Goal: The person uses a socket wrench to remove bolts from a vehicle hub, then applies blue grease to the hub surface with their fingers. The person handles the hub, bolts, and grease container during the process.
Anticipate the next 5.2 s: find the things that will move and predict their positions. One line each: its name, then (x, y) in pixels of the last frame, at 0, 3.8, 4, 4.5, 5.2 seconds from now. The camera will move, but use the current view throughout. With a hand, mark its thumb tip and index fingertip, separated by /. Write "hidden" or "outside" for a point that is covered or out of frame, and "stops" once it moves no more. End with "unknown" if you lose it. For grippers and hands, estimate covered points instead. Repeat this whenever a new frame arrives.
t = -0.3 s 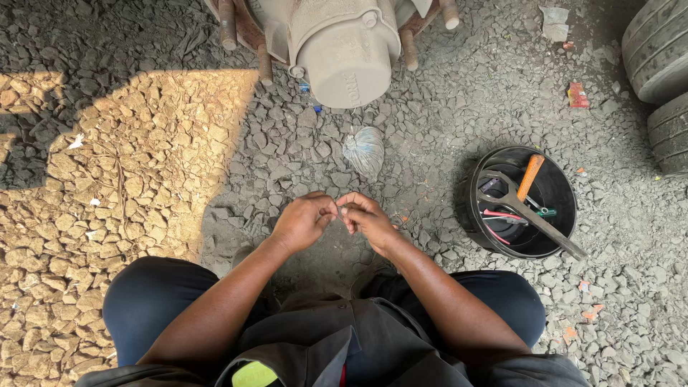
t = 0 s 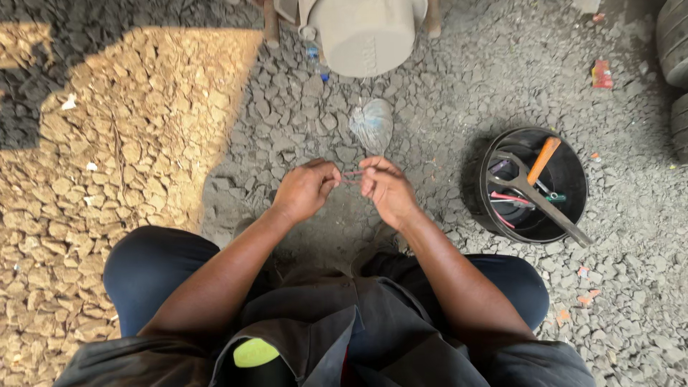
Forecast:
large dark ring spanner: (534, 197) (502, 230) (501, 240) stops
right hand: (368, 170)/(363, 165) (502, 235)/(506, 226) (469, 216)/(467, 204) (486, 209)/(486, 199) (563, 213)/(575, 177)

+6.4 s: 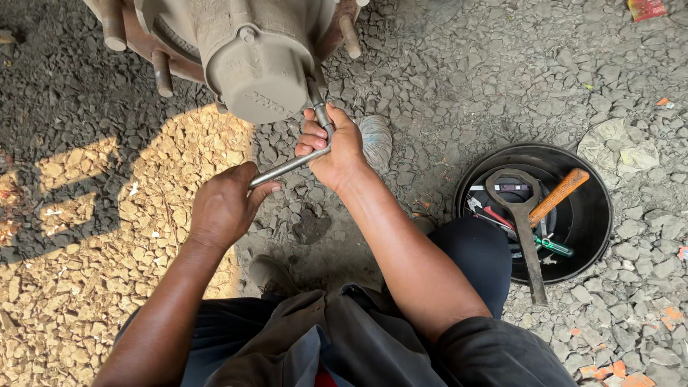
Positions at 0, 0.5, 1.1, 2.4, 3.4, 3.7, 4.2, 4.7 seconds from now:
L-shaped steel socket wrench: (298, 162) (265, 171) (290, 175) (304, 183) (310, 139) (256, 221) (193, 188) (186, 186)
left hand: (279, 188)/(250, 187) (267, 194)/(245, 198) (271, 184)/(264, 195) (298, 193)/(280, 199) (366, 189)/(371, 189) (250, 242)/(245, 237) (170, 208)/(158, 200) (136, 195)/(133, 192)
right hand: (330, 105)/(313, 116) (304, 107)/(281, 118) (327, 113)/(315, 127) (340, 120)/(330, 133) (297, 166)/(305, 149) (251, 189)/(244, 192) (213, 145)/(206, 154) (214, 141)/(206, 151)

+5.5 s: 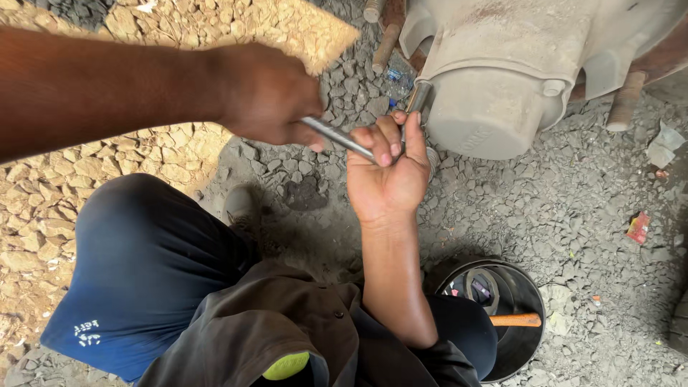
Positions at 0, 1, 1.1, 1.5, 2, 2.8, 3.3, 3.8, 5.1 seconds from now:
L-shaped steel socket wrench: (353, 144) (442, 223) (455, 234) (510, 218) (554, 210) (575, 172) (568, 176) (527, 165) (501, 104)
left hand: (317, 151)/(288, 140) (399, 245)/(382, 229) (422, 264)/(404, 232) (490, 250)/(459, 207) (526, 218)/(509, 188) (537, 164)/(496, 131) (558, 222)/(471, 159) (501, 184)/(466, 140) (448, 92)/(433, 28)
right hand: (415, 118)/(403, 125) (522, 192)/(489, 187) (539, 188)/(511, 187) (592, 186)/(615, 170) (624, 190)/(622, 166) (674, 181)/(641, 149) (662, 191)/(618, 159) (579, 147)/(580, 142) (79, 94)/outside

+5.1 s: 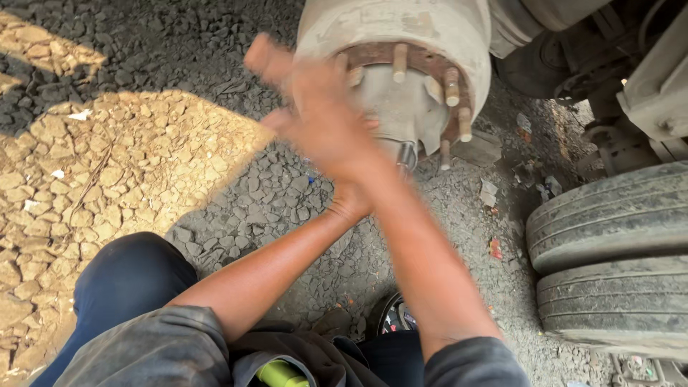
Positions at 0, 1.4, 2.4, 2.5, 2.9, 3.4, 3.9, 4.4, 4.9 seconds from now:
L-shaped steel socket wrench: (406, 157) (410, 202) (420, 218) (423, 219) (428, 216) (446, 227) (436, 220) (429, 212) (424, 211)
left hand: (378, 153)/(366, 121) (392, 211)/(362, 196) (409, 226)/(378, 205) (411, 225)/(381, 204) (420, 211)/(395, 195) (428, 213)/(419, 208) (426, 226)/(403, 205) (424, 222)/(402, 198) (455, 193)/(440, 183)
right hand: (253, 128)/(259, 27) (440, 206)/(420, 200) (448, 217)/(427, 217) (448, 218)/(429, 218) (451, 218)/(436, 217) (459, 219)/(446, 220) (458, 217)/(444, 221) (455, 208)/(438, 211) (449, 210)/(426, 209)

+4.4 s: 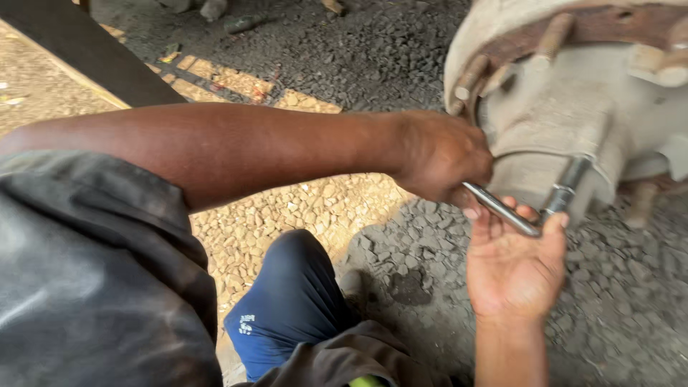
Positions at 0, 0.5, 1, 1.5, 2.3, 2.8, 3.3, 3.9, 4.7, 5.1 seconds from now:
L-shaped steel socket wrench: (503, 211) (477, 204) (481, 195) (473, 190) (469, 173) (475, 187) (499, 171) (492, 185) (502, 177) (497, 179)
left hand: (475, 218)/(457, 187) (477, 170)/(469, 159) (502, 198)/(497, 224) (494, 208)/(494, 202) (487, 185)/(487, 182) (500, 205)/(501, 192) (515, 203)/(516, 189) (508, 213)/(512, 200) (510, 207)/(517, 197) (502, 206)/(514, 193)
right hand: (568, 214)/(526, 213) (555, 216)/(507, 208) (548, 218)/(503, 219) (549, 215)/(539, 206) (528, 167)/(514, 167) (538, 168)/(517, 169) (553, 159)/(529, 164) (551, 174)/(530, 171) (581, 132)/(576, 91) (318, 117)/(341, 67)

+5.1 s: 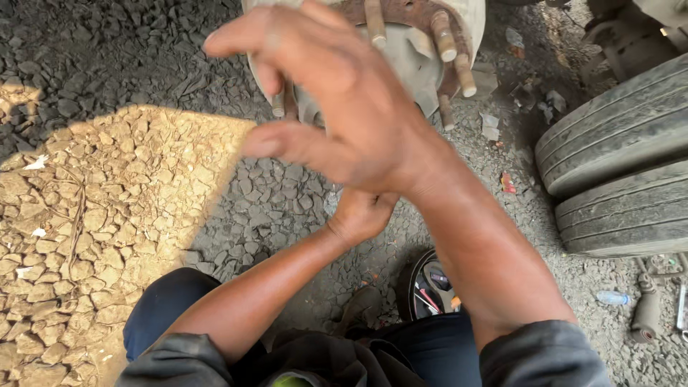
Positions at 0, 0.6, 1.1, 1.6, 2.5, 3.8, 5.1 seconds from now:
L-shaped steel socket wrench: (397, 162) (387, 164) (380, 166) (406, 188) (405, 186) (408, 191) (389, 213)
left hand: (401, 183)/(406, 169) (392, 180)/(393, 172) (408, 193)/(393, 173) (404, 166)/(407, 142) (398, 182)/(391, 162) (397, 178)/(395, 164) (351, 226)/(348, 212)
right hand: (264, 166)/(239, 67) (297, 141)/(295, 59) (423, 176)/(384, 176) (445, 173)/(402, 173) (408, 240)/(374, 282) (436, 192)/(414, 201) (438, 198)/(414, 208)

